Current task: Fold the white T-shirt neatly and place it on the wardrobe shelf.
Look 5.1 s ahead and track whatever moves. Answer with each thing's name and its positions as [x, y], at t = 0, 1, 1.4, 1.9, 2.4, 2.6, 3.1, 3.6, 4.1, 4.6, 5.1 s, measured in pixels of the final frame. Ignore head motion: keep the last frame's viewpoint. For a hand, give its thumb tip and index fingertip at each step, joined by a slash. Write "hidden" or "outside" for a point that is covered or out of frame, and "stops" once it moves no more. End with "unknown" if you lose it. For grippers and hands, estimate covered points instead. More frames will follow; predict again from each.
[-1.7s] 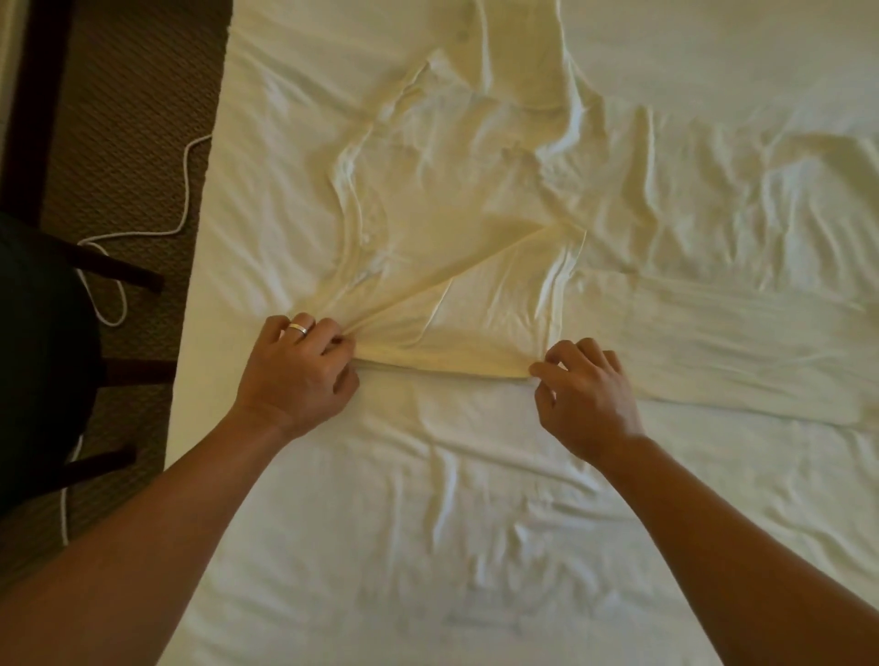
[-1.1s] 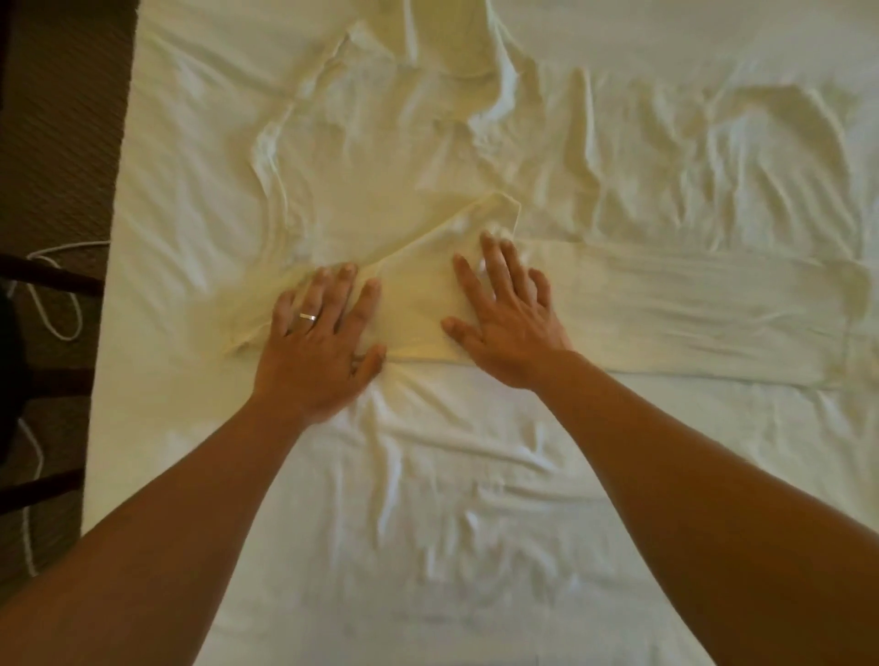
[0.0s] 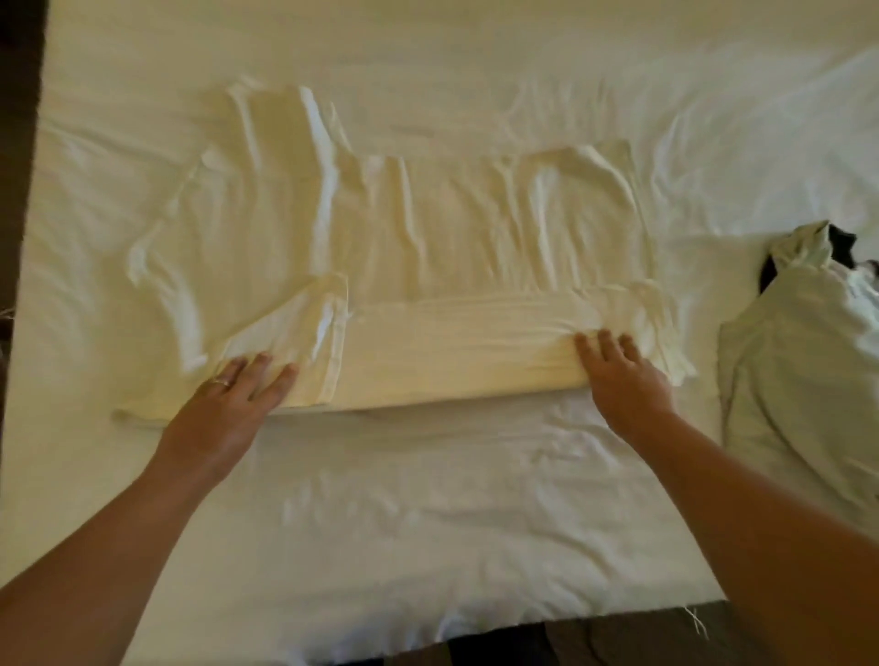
white T-shirt with football player print: [405, 275] [429, 352] [436, 344] [438, 354] [415, 387] [413, 398] [418, 393] [426, 388] [438, 386] [429, 386] [412, 393]
left hand: [239, 407]/[284, 373] [383, 292]/[377, 282] [382, 267]/[385, 223] [344, 261]/[350, 253] [353, 381]/[351, 383] [356, 394]/[353, 398] [439, 369]/[425, 345] [464, 361]/[440, 315] [471, 374]/[442, 316] [474, 382]/[440, 317] [317, 390]/[293, 351]
right hand: [606, 370]/[586, 331] [583, 272]/[569, 273] [577, 237]/[570, 206] [623, 245]/[617, 229] [678, 370]/[663, 363] [681, 379]/[666, 368] [664, 310]/[658, 322] [665, 286]/[663, 305] [677, 304]/[683, 315] [596, 344]/[617, 304] [382, 312]/[391, 310]

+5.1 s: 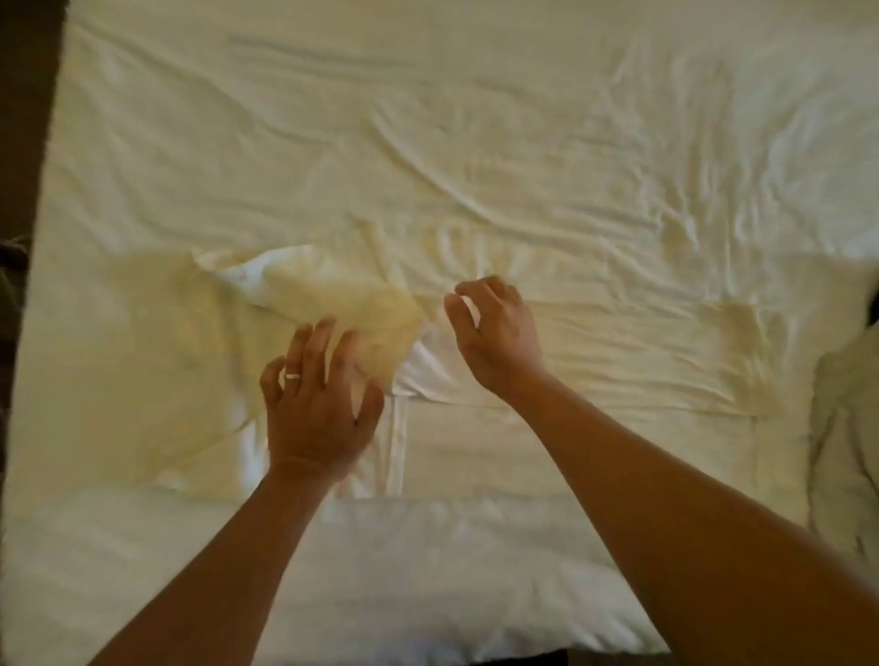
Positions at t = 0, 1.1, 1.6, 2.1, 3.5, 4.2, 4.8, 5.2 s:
white T-shirt with football player print: [474, 391] [425, 393] [407, 402] [415, 396] [426, 399] [424, 394] [452, 396] [439, 398]
left hand: [370, 376]/[346, 329] [234, 396]/[241, 398] [173, 285]/[166, 269] [203, 268]/[186, 241] [219, 302]/[222, 292] [266, 324]/[266, 276] [342, 381]/[331, 329] [607, 495]/[597, 451]
right hand: [452, 297]/[456, 294] [354, 406]/[380, 413] [353, 311]/[356, 296] [355, 308]/[358, 278] [373, 322]/[373, 316] [330, 315]/[353, 286] [414, 364]/[406, 335] [697, 343]/[698, 308]

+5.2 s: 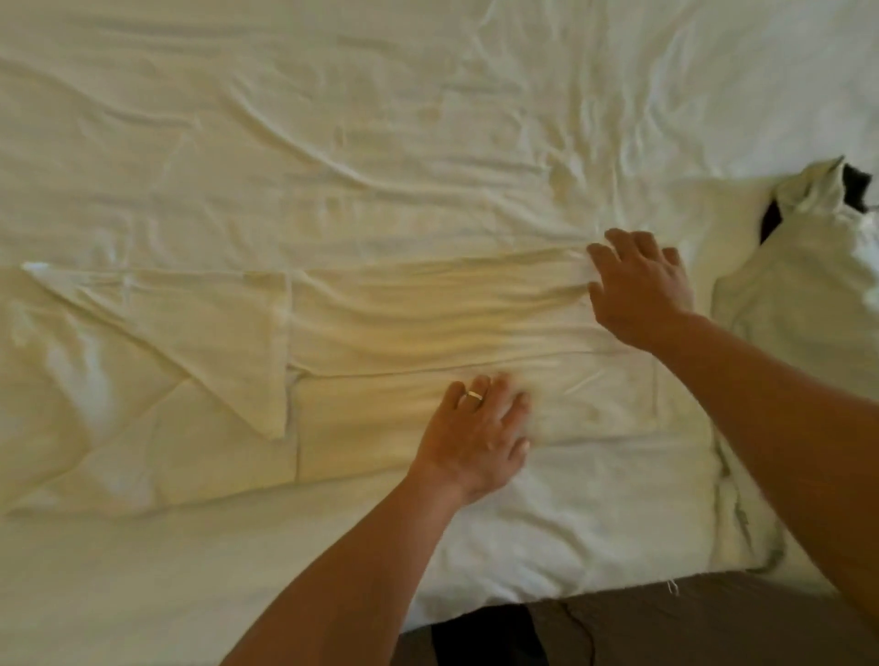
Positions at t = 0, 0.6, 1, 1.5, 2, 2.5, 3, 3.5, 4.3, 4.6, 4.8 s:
white T-shirt with football player print: [343, 373] [386, 369] [312, 372] [207, 397] [125, 401] [190, 377] [203, 378] [208, 382] outside [206, 351] [232, 424]
left hand: [520, 447]/[512, 406] [626, 424]/[637, 419] [565, 415]/[563, 396] [177, 464]/[182, 457] [19, 497]/[10, 528] [186, 341]/[161, 289] [220, 412]/[201, 347] [162, 351]/[140, 285] outside [124, 462]/[142, 452] [191, 549]/[187, 544]
right hand: [599, 284]/[598, 248] [626, 276]/[627, 265] [571, 256]/[577, 248] [195, 262]/[203, 260] [7, 293]/[32, 307] [220, 331]/[246, 291] [249, 403]/[272, 345] [298, 324]/[301, 273] [240, 149]/[239, 121] [375, 432]/[341, 413] [365, 522]/[370, 505]

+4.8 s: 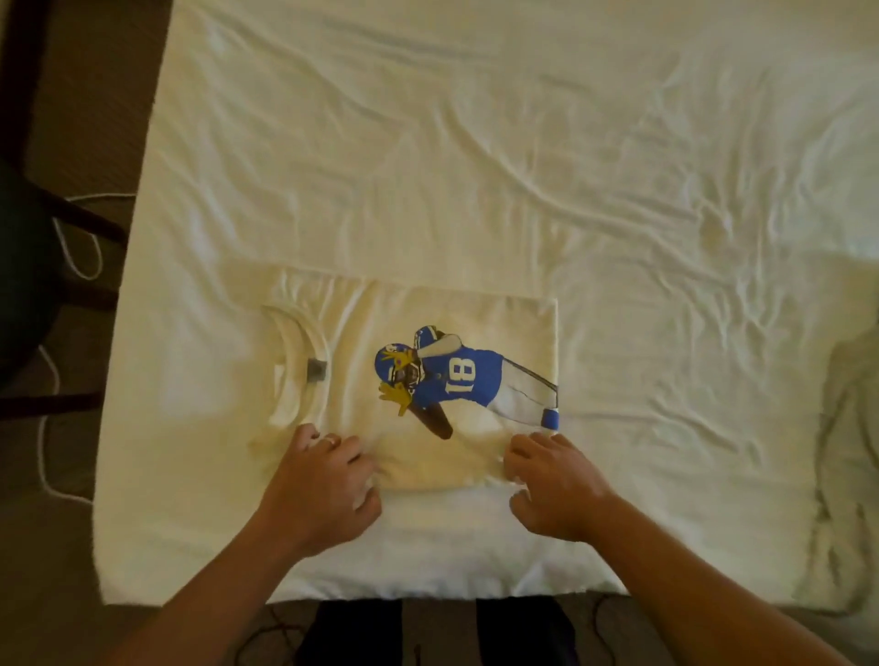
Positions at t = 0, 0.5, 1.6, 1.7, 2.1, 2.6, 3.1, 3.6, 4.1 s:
white T-shirt with football player print: [409, 384] [411, 385] [296, 292] [135, 239] hidden hidden hidden hidden hidden
left hand: [370, 481]/[360, 478] [348, 313]/[326, 273] [34, 188]/[61, 189] outside unknown
right hand: [512, 491]/[512, 478] [455, 368]/[460, 321] [526, 245]/[520, 255] [498, 147]/[478, 125] unknown

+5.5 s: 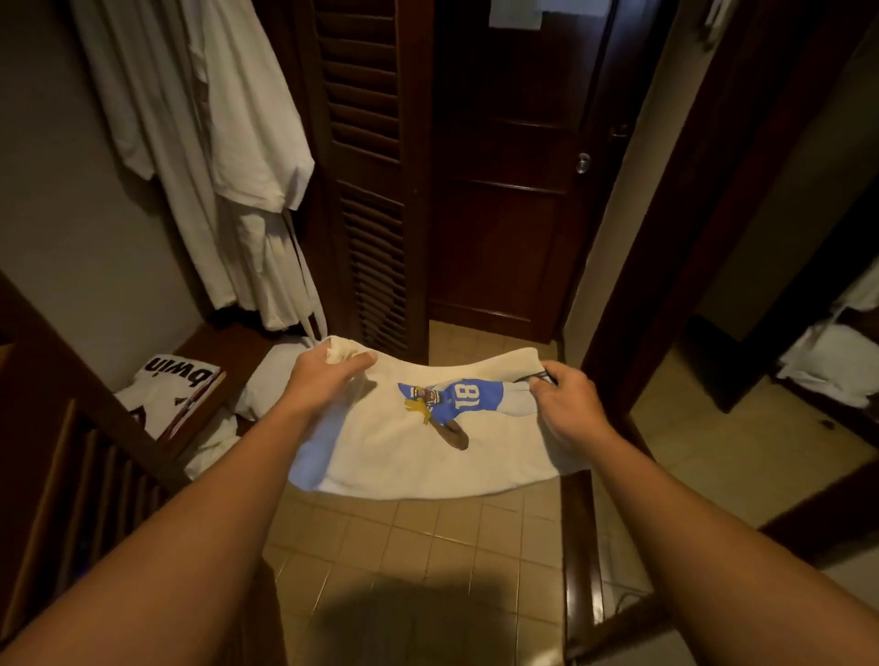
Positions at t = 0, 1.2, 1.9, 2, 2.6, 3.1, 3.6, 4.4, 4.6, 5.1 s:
white T-shirt with football player print: [439, 423] [242, 264] [203, 352] [210, 367] [183, 381] [144, 379] [151, 394] stops
left hand: [376, 359]/[365, 360] [164, 263]/[156, 263] [149, 358]/[117, 372] [156, 380]/[131, 388] [132, 406]/[98, 403] [91, 400]/[68, 401] [109, 432]/[82, 433] [154, 415]/[120, 425] [165, 410]/[142, 416] [195, 395]/[181, 401]
right hand: [534, 377]/[520, 372] [281, 229]/[270, 230] [223, 313]/[212, 314] [225, 328]/[215, 329] [196, 341]/[186, 343] [163, 338]/[154, 338] [186, 352]/[182, 350] [180, 391]/[162, 376] [187, 387]/[175, 377] [210, 364]/[210, 364]

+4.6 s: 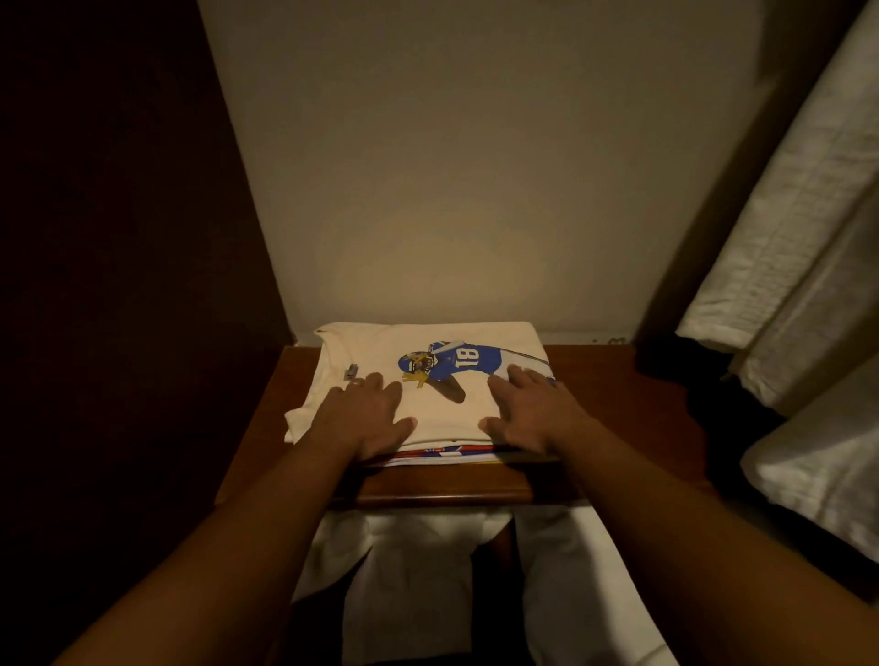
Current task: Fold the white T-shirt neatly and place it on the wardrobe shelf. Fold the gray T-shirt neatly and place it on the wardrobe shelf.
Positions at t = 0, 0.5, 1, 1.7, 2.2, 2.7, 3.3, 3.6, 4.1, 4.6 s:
left hand: [414, 417]/[394, 390] [417, 476]/[397, 448] unknown
right hand: [480, 417]/[493, 380] [532, 439]/[534, 439] unknown

